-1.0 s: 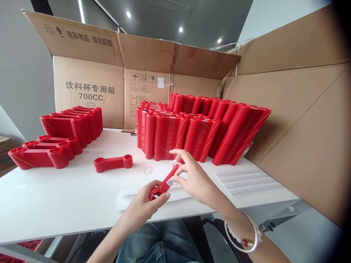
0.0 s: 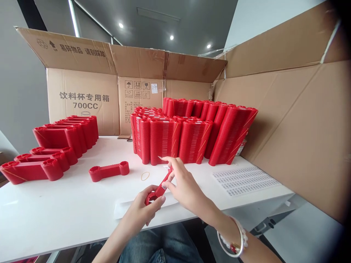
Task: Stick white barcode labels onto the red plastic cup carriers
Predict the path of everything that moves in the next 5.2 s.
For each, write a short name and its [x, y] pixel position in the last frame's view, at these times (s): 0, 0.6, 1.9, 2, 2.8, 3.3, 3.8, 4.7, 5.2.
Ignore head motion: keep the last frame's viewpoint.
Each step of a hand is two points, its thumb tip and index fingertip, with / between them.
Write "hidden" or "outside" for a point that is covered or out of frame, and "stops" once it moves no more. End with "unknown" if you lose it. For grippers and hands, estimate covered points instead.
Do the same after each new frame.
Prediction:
bunch of red plastic cup carriers: [160, 189] [161, 187] [159, 186] [159, 186] [160, 187] [161, 183] [163, 184] [151, 187] [146, 184]
white barcode label: [165, 186] [165, 183] [164, 181] [164, 180] [164, 181] [164, 178] [166, 180] [145, 178] [138, 174]
white barcode label: [169, 168] [171, 171] [167, 165] [167, 164] hidden hidden hidden hidden [158, 174]
white barcode label: [161, 157] [159, 155] [160, 149] [160, 149] [159, 151] [175, 137] [170, 137] [156, 139] [158, 148]
left hand: [167, 193]/[164, 196] [165, 190]/[163, 196] [164, 186]/[162, 193] [164, 187]/[162, 194] [165, 189]/[163, 195] [162, 189]/[162, 195] [165, 188]/[166, 194] [163, 193]/[160, 194] [156, 185]/[158, 186]
right hand: [167, 181]/[160, 161] [168, 179]/[162, 160] [168, 176]/[160, 152] [168, 177]/[160, 152] [169, 178]/[159, 154] [165, 170]/[173, 140] [168, 165]/[182, 139] [157, 157]/[161, 131] [158, 170]/[157, 153]

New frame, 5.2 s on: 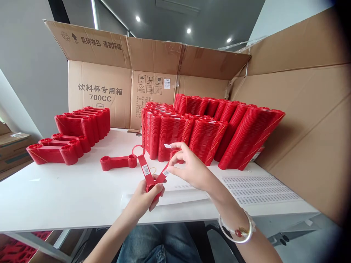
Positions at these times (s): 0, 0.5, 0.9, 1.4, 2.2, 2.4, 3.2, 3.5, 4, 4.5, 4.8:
bunch of red plastic cup carriers: [153, 180] [154, 180] [156, 180] [156, 180] [154, 180] [157, 181] [152, 192] [156, 186] [156, 184] stops
white barcode label: [146, 169] [147, 170] [149, 171] [149, 171] [145, 170] [149, 174] [144, 178] stops
white barcode label: [166, 172] [166, 173] [167, 174] [168, 173] [166, 173] [168, 176] [156, 176] [151, 176] [151, 174] stops
white barcode label: [168, 145] [168, 149] [168, 151] [168, 151] [202, 136] [203, 136] [145, 119] [162, 141] [166, 173] stops
right hand: [167, 168]/[167, 150] [167, 168]/[167, 151] [168, 168]/[168, 153] [163, 174]/[167, 155] [182, 157]/[201, 137] [187, 157]/[203, 137] [148, 157]/[148, 123] [169, 165]/[164, 143] [166, 166]/[168, 171] stops

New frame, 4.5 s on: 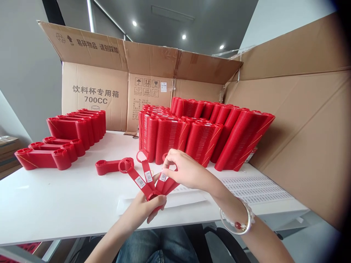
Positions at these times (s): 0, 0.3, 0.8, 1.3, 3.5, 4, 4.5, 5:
bunch of red plastic cup carriers: [154, 186] [153, 186] [154, 187] [153, 187] [152, 189] [146, 176] [154, 180] [154, 181]
left hand: [166, 195]/[170, 177] [165, 196]/[170, 178] [166, 196]/[170, 178] [166, 197]/[172, 190] [169, 198]/[168, 189] [161, 177]/[158, 182] [167, 178]/[164, 184] [166, 179]/[162, 182]
right hand: [163, 168]/[165, 174] [164, 169]/[166, 174] [164, 170]/[167, 174] [159, 174]/[166, 175] [149, 173]/[138, 159] [193, 179]/[189, 178] [174, 188]/[171, 189] [182, 188]/[172, 168]

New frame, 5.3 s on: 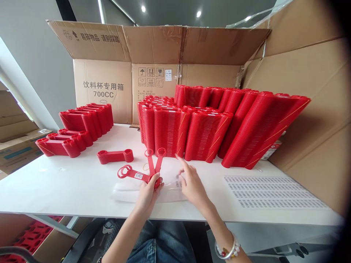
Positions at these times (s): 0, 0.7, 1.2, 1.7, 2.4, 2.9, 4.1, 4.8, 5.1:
bunch of red plastic cup carriers: [147, 172] [149, 175] [178, 196] [180, 198] [181, 199] [180, 198] [177, 196] [184, 204] [189, 207]
white barcode label: hidden [181, 193] [194, 191] [195, 194] [194, 195] [194, 195] [189, 193] [194, 198] hidden
white barcode label: hidden [179, 179] [200, 173] [199, 176] [197, 175] [196, 175] hidden hidden [200, 165]
white barcode label: [177, 156] [183, 154] [203, 155] [199, 157] [197, 157] [198, 159] [199, 155] [204, 158] [200, 158]
left hand: [160, 172]/[157, 176] [162, 176]/[160, 182] [191, 208]/[191, 206] [193, 212]/[194, 211] [195, 214]/[192, 213] [193, 213]/[192, 211] [189, 211]/[191, 206] [195, 220]/[196, 207] [201, 228]/[205, 217]
right hand: [183, 176]/[176, 155] [185, 187]/[183, 159] [199, 187]/[204, 159] [200, 189]/[201, 160] [199, 188]/[199, 161] [199, 189]/[199, 161] [194, 182]/[199, 157] [203, 185]/[206, 161] [192, 185]/[201, 162]

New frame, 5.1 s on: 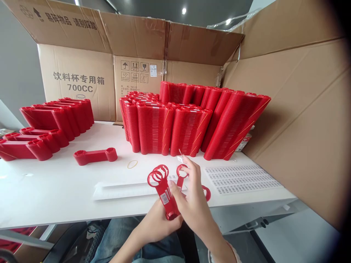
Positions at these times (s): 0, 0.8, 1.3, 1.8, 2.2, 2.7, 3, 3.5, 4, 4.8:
bunch of red plastic cup carriers: [171, 199] [178, 198] [181, 196] [183, 196] [186, 198] [184, 196] [186, 198] [175, 192] [162, 194] [161, 196]
white barcode label: [180, 159] [182, 154] [186, 154] [192, 153] [200, 155] [207, 150] [201, 158] [195, 154] [185, 186] [180, 188]
white barcode label: [180, 152] [185, 150] [191, 147] [200, 146] [207, 148] [223, 146] [213, 144] [217, 142] [201, 155] [193, 153]
left hand: [182, 216]/[187, 206] [183, 220]/[178, 220] [183, 216]/[178, 216] [183, 216]/[180, 215] [182, 217]/[179, 215] [182, 216]/[180, 215] [183, 218]/[181, 217] [181, 212]/[187, 202] [175, 199]/[174, 181] [177, 200]/[175, 187]
right hand: [174, 178]/[181, 155] [179, 176]/[185, 154] [187, 172]/[193, 151] [190, 172]/[200, 149] [193, 178]/[207, 153] [197, 177]/[222, 151] [194, 175]/[214, 147] [194, 174]/[215, 143] [191, 180]/[202, 158] [184, 181]/[190, 157]

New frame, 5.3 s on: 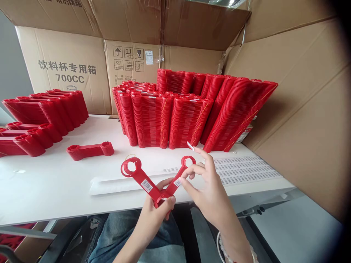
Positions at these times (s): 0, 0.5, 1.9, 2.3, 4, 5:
bunch of red plastic cup carriers: [160, 191] [159, 188] [137, 174] [133, 166] [189, 212] [184, 201]
white barcode label: [178, 182] [177, 181] [155, 166] hidden hidden hidden
white barcode label: [190, 145] [187, 146] [186, 137] hidden hidden hidden
left hand: [175, 195]/[172, 178] [176, 193]/[174, 179] [151, 178]/[153, 172] [146, 160]/[145, 162] [181, 206]/[188, 205] [176, 202]/[180, 203]
right hand: [183, 174]/[187, 151] [181, 173]/[188, 149] [174, 156]/[185, 139] [169, 168]/[163, 149] [197, 185]/[250, 157] [202, 202]/[212, 169]

